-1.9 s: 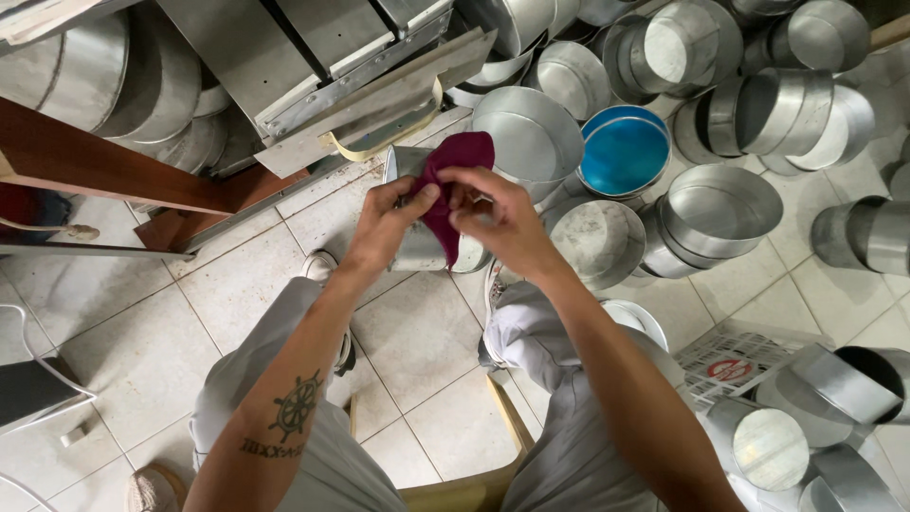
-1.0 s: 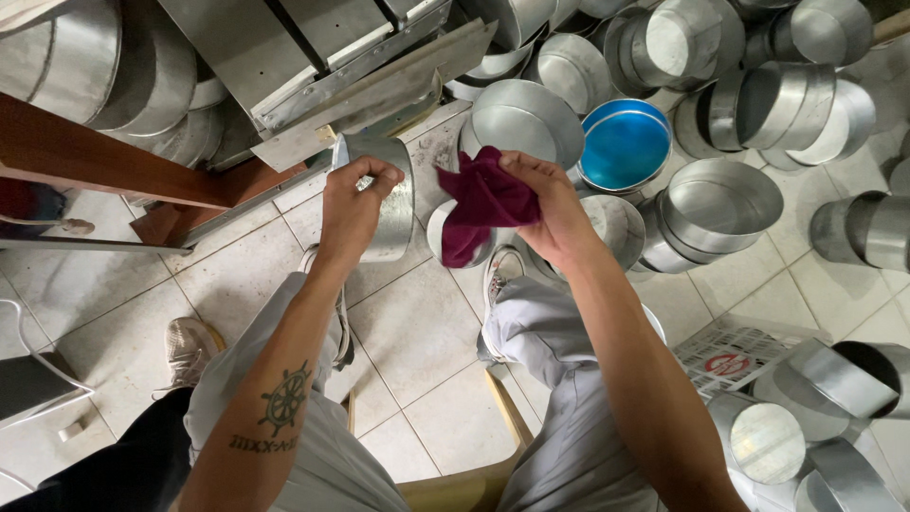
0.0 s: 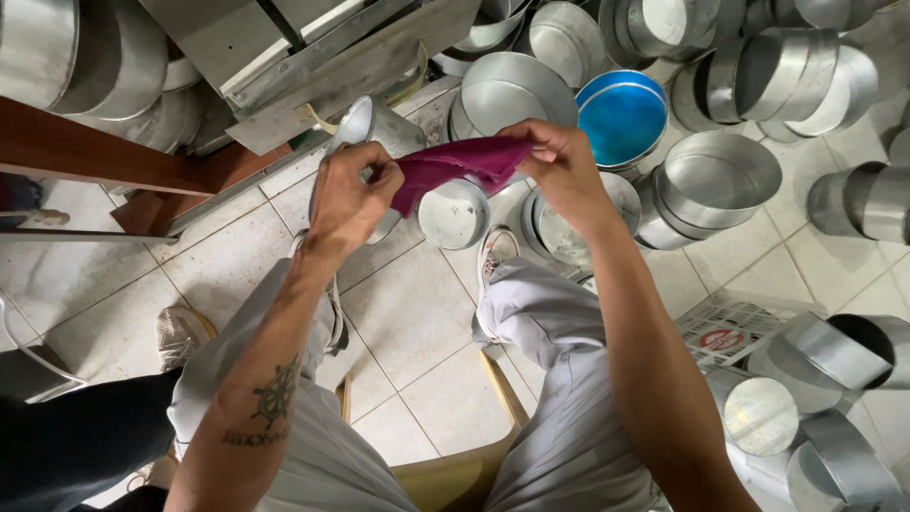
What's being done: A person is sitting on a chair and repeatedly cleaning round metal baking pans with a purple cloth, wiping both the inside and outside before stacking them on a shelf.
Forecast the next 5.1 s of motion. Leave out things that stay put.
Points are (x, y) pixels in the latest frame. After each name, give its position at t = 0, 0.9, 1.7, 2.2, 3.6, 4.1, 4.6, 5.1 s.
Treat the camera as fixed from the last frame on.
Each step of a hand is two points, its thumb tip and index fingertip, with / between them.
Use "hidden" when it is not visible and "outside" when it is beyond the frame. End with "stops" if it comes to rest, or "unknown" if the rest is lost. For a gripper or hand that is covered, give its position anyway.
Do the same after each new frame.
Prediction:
round metal baking pan: (373, 156) (402, 186) (410, 190) (392, 204) (368, 165) (368, 178) (413, 189) (404, 152)
purple cloth: (458, 166) (488, 189) (485, 163) (463, 155) (436, 157) (445, 154) (442, 166) (530, 117)
left hand: (396, 175)/(394, 186) (405, 164)/(422, 184) (398, 127)/(437, 145) (415, 151)/(413, 165) (373, 133)/(381, 139) (371, 140)/(376, 161) (418, 179)/(429, 186) (392, 162)/(379, 102)
right hand: (492, 155)/(491, 147) (514, 202)/(499, 127) (499, 186)/(511, 93) (505, 169)/(519, 78) (508, 165)/(520, 95) (525, 140)/(538, 122) (433, 188)/(444, 132) (555, 110)/(573, 88)

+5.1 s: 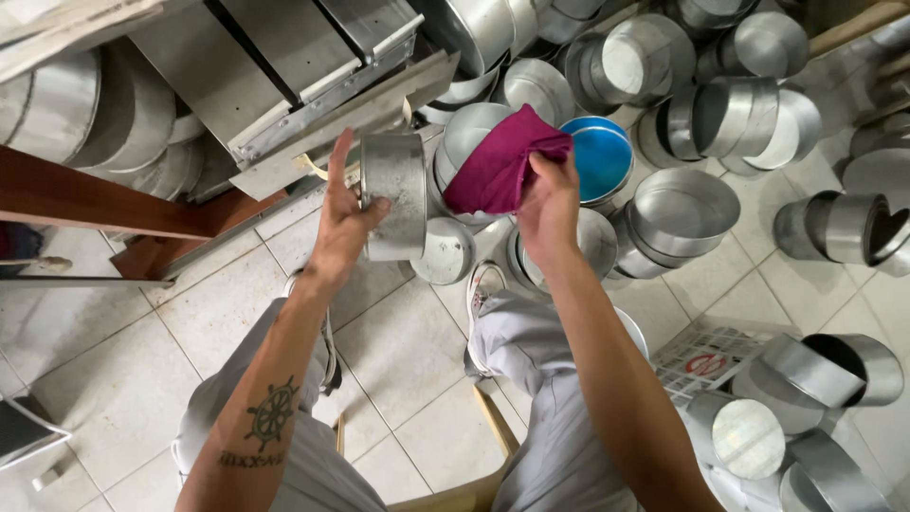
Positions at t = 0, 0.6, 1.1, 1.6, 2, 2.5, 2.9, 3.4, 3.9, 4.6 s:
round metal baking pan: (392, 196) (400, 212) (411, 239) (433, 251) (417, 244) (422, 194) (408, 201) (411, 201) (422, 201) (439, 211)
purple cloth: (505, 162) (417, 185) (454, 212) (501, 206) (460, 237) (423, 252) (494, 196) (479, 195) (521, 156) (406, 259)
left hand: (382, 205)/(370, 153) (380, 196)/(383, 187) (409, 206)/(411, 247) (368, 197)/(370, 239) (384, 210)/(387, 223) (396, 185)/(363, 151) (373, 206)/(368, 148) (374, 208)/(367, 146) (376, 213)/(379, 141) (392, 200)/(393, 159)
right hand: (527, 156)/(541, 137) (435, 217)/(408, 164) (427, 244)/(398, 198) (483, 170)/(478, 178) (450, 187)/(470, 243) (408, 247)/(430, 250) (567, 152)/(503, 148) (490, 176)/(476, 160) (555, 147)/(552, 142) (397, 256)/(381, 251)

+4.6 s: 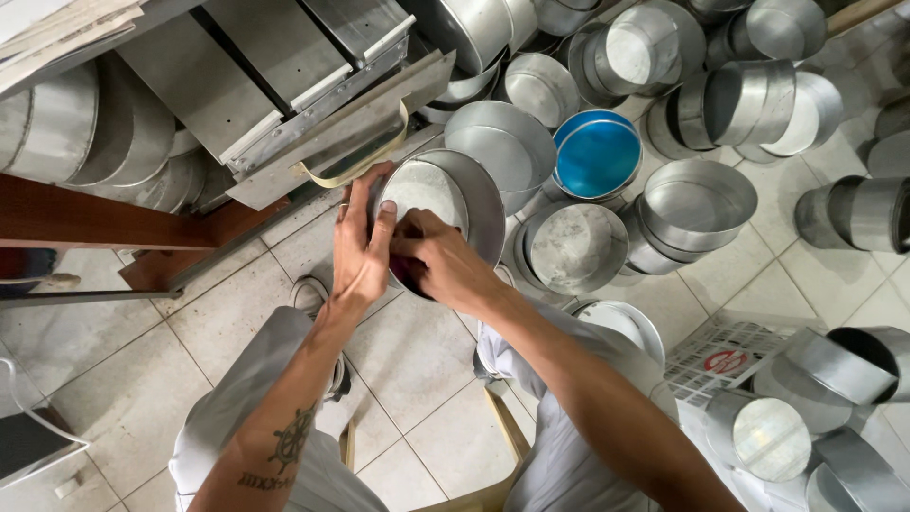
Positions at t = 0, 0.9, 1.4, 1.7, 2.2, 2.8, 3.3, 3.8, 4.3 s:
round metal baking pan: (438, 216) (442, 247) (444, 247) (430, 231) (415, 196) (385, 186) (388, 198) (430, 270) (418, 225)
purple cloth: (408, 265) (416, 218) (426, 215) (451, 211) (405, 271) (420, 226) (425, 242) (476, 232) (469, 182)
left hand: (389, 207)/(389, 164) (398, 221)/(407, 177) (404, 224)/(413, 172) (390, 243)/(399, 177) (375, 226)/(371, 159) (356, 211)/(340, 144) (338, 179)/(332, 136) (434, 252)/(413, 270) (408, 233)/(405, 210)
right hand: (398, 262)/(382, 258) (422, 242)/(415, 201) (415, 231)/(399, 220) (438, 265)/(431, 253) (414, 278)/(414, 280) (410, 271)/(399, 255) (432, 277)/(406, 266) (457, 246)/(464, 247) (470, 186)/(476, 216)

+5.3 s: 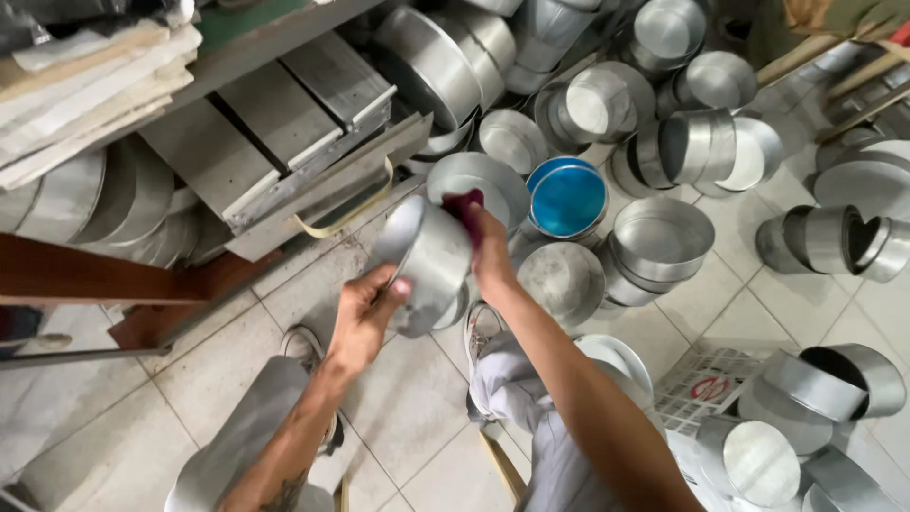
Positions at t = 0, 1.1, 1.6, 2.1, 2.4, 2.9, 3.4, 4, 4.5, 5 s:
round metal baking pan: (424, 265) (424, 280) (405, 293) (410, 273) (444, 277) (413, 283) (426, 279) (389, 276) (388, 270) (360, 249)
purple cloth: (465, 213) (450, 233) (409, 259) (438, 239) (478, 217) (426, 239) (463, 226) (421, 249) (427, 245) (413, 252)
left hand: (414, 284)/(421, 292) (417, 291)/(426, 286) (396, 274)/(406, 286) (413, 289)/(407, 307) (420, 289)/(438, 264) (401, 277)/(410, 287) (395, 285)/(400, 298) (373, 273)/(367, 252) (350, 266)/(343, 253) (302, 257)/(315, 257)
right hand: (466, 196)/(449, 195) (451, 205)/(433, 203) (404, 278)/(390, 237) (454, 228)/(429, 201) (480, 201)/(474, 223) (445, 231)/(421, 206) (468, 221)/(455, 227) (439, 250)/(418, 216) (434, 255)/(436, 200) (419, 279)/(419, 266)

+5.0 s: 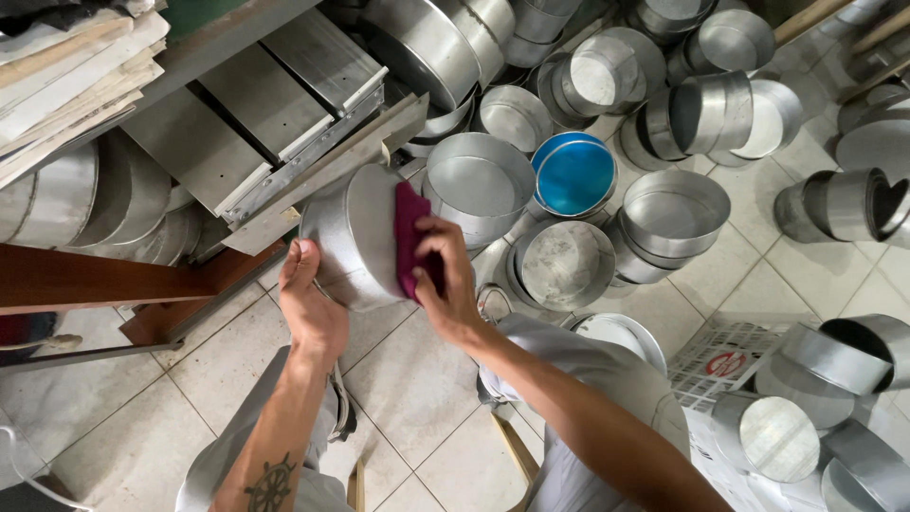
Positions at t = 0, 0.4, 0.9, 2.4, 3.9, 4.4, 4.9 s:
round metal baking pan: (358, 238) (403, 283) (407, 278) (410, 260) (398, 238) (388, 233) (380, 246)
purple cloth: (411, 239) (407, 219) (418, 220) (446, 229) (406, 324) (395, 324) (377, 341)
left hand: (299, 248)/(313, 247) (386, 252)/(403, 262) (384, 266)/(399, 277) (366, 265)/(369, 202) stops
right hand: (418, 267)/(418, 253) (432, 271)/(399, 220) (451, 233)/(420, 218) (462, 217)/(456, 196) (393, 302)/(365, 295) (387, 313)/(367, 311) (383, 337)/(364, 334)

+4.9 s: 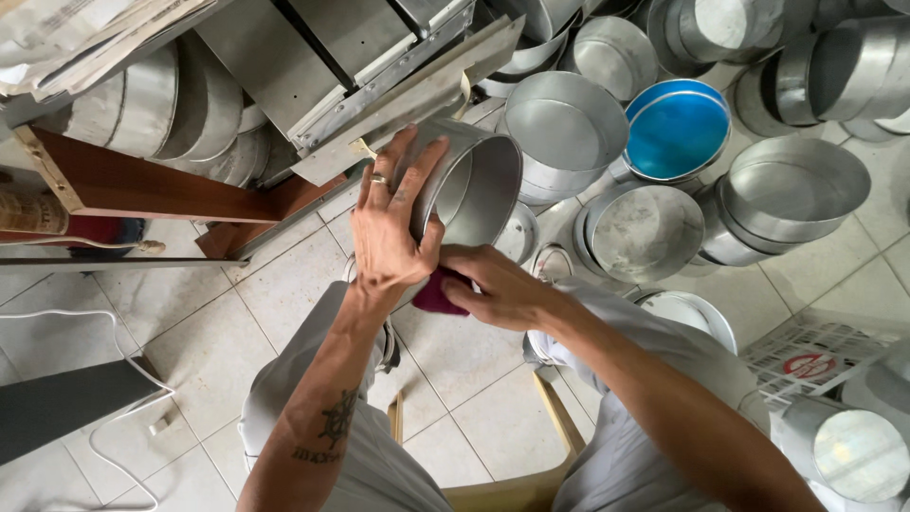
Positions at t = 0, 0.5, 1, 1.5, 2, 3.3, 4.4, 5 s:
round metal baking pan: (458, 192) (448, 200) (462, 236) (468, 261) (481, 266) (454, 194) (465, 207) (500, 213)
purple cloth: (441, 292) (446, 266) (497, 251) (521, 239) (511, 198) (570, 150) (499, 177) (543, 159)
left hand: (434, 214)/(448, 144) (406, 202)/(412, 142) (470, 210)/(460, 217) (472, 236)/(462, 255) (486, 258)/(484, 260) (435, 185)/(444, 180) (462, 203)/(477, 217) (473, 250)/(500, 197)
right hand: (448, 289)/(428, 282) (455, 288)/(441, 273) (481, 259)/(486, 256) (501, 252)/(515, 253) (502, 198)/(508, 205) (573, 137)/(590, 122) (511, 188)/(501, 132) (550, 151)/(521, 133)

